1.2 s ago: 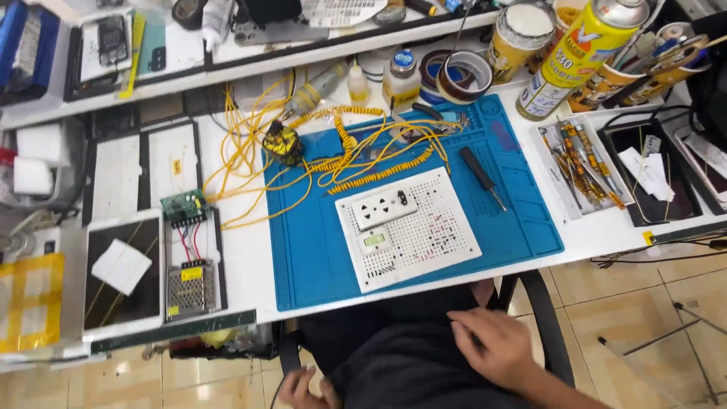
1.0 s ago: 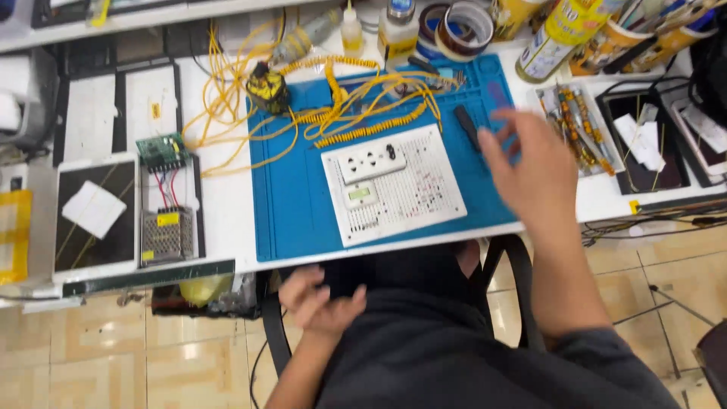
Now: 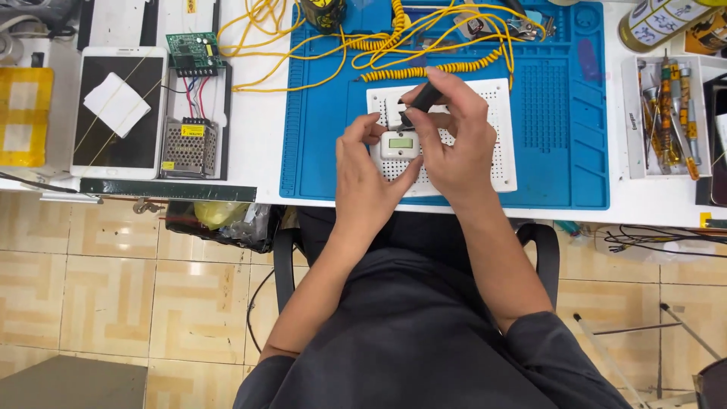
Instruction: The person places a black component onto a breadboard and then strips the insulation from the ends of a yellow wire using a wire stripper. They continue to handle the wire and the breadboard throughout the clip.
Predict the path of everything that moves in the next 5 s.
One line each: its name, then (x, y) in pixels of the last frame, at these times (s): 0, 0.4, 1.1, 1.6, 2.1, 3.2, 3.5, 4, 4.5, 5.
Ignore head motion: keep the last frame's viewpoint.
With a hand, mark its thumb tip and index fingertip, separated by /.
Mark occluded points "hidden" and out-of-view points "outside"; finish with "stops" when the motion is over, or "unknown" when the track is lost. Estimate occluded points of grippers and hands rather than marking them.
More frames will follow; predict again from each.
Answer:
right hand: (411, 111)/(435, 77) (402, 116)/(426, 83) (396, 103)/(418, 60) (393, 109)/(411, 69) (391, 116)/(404, 77) (404, 112)/(422, 75) (390, 118)/(409, 77) (397, 115)/(412, 83) (402, 111)/(414, 72) (406, 112)/(425, 65)

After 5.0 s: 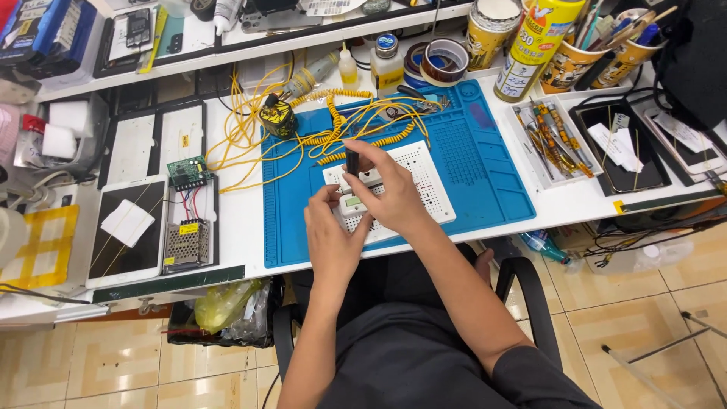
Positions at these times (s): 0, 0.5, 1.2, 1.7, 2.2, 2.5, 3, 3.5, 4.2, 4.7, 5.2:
black-handled screwdriver: (352, 166) (347, 170) (346, 170) (340, 176) (347, 176) (346, 180) (346, 175) (347, 173) (348, 174) (352, 171) (342, 173)
right hand: (347, 178)/(346, 144) (347, 179)/(344, 149) (340, 179)/(344, 151) (340, 176)/(341, 156) (343, 175)/(347, 157) (346, 177)/(346, 161) (343, 180)/(342, 156) (340, 181)/(345, 153) (345, 182)/(345, 157) (345, 181)/(353, 156) (336, 184)/(340, 154)

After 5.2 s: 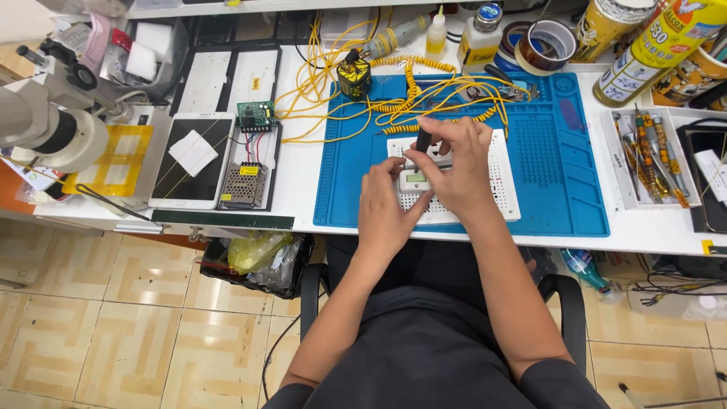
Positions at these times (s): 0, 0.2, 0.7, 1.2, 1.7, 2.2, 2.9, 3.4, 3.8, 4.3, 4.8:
black-handled screwdriver: (421, 142) (419, 143) (421, 146) (421, 144) (424, 145) (492, 121) (595, 143) (662, 156) stops
long yellow wire: (454, 93) (454, 93) (454, 93) (454, 93) (454, 93) (454, 93) (454, 93) (430, 42) (570, 51) (528, 87) (528, 97)
coiled yellow wire: (420, 126) (420, 126) (420, 126) (420, 126) (420, 126) (420, 126) (420, 126) (420, 126) (420, 126) (420, 126) (400, 85)
left hand: (428, 196)/(401, 162) (426, 198)/(402, 164) (425, 199)/(401, 164) (426, 199)/(402, 164) (427, 199)/(403, 163) (430, 196)/(403, 163) (365, 136)/(366, 123) (355, 132)/(355, 120) (362, 132)/(362, 119) (394, 132)/(403, 116) (373, 80)/(372, 67)
right hand: (407, 153)/(423, 122) (409, 151)/(420, 122) (412, 154)/(422, 122) (410, 150)/(421, 124) (410, 154)/(423, 122) (480, 132)/(516, 104) (583, 112)/(576, 80) (457, 45)/(450, 37) outside outside outside

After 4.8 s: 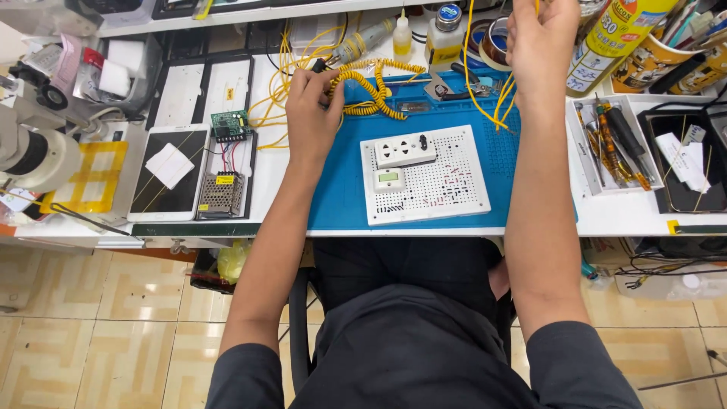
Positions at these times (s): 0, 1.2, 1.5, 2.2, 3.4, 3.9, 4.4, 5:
long yellow wire: (488, 91) (548, 26) (453, 165) (344, 342) (398, 317) (493, 301) (490, 270) (433, 265)
coiled yellow wire: (366, 86) (390, 79) stops
left hand: (343, 83)/(341, 70) (260, 157)/(284, 174) (359, 240)/(327, 177) (95, 306)/(120, 304) (422, 339)/(417, 271) (276, 305)/(262, 327) (288, 283)/(287, 269) (401, 284)/(407, 284)
right hand: outside outside (471, 71)/(428, 81) (706, 328)/(680, 333) (431, 300)/(408, 285) unknown

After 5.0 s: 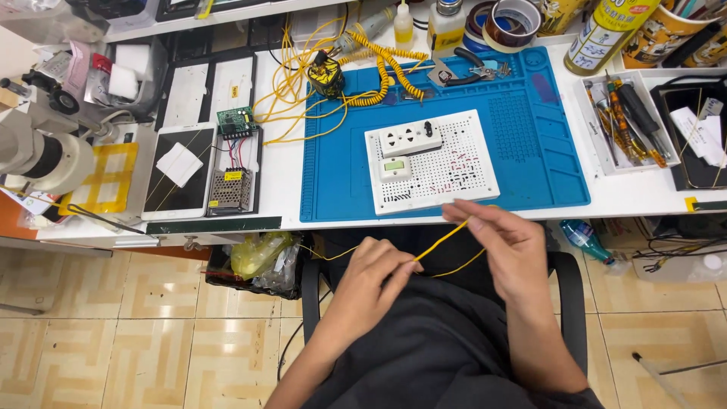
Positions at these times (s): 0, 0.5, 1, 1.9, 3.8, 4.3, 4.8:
long yellow wire: (443, 244) (399, 279) (393, 273) (400, 274) hidden hidden (473, 294)
long yellow wire: (304, 137) (304, 137) (304, 137) (334, 154) (524, 348) (481, 335) (515, 292)
left hand: (411, 266)/(418, 266) (394, 286)/(397, 277) (349, 258)/(346, 250) (341, 156)/(343, 157) (286, 334)/(304, 330) (227, 340)/(234, 340) (332, 265)/(335, 249)
right hand: (468, 221)/(459, 203) (414, 279)/(398, 269) (439, 252)/(428, 241) (492, 214)/(480, 210) unknown

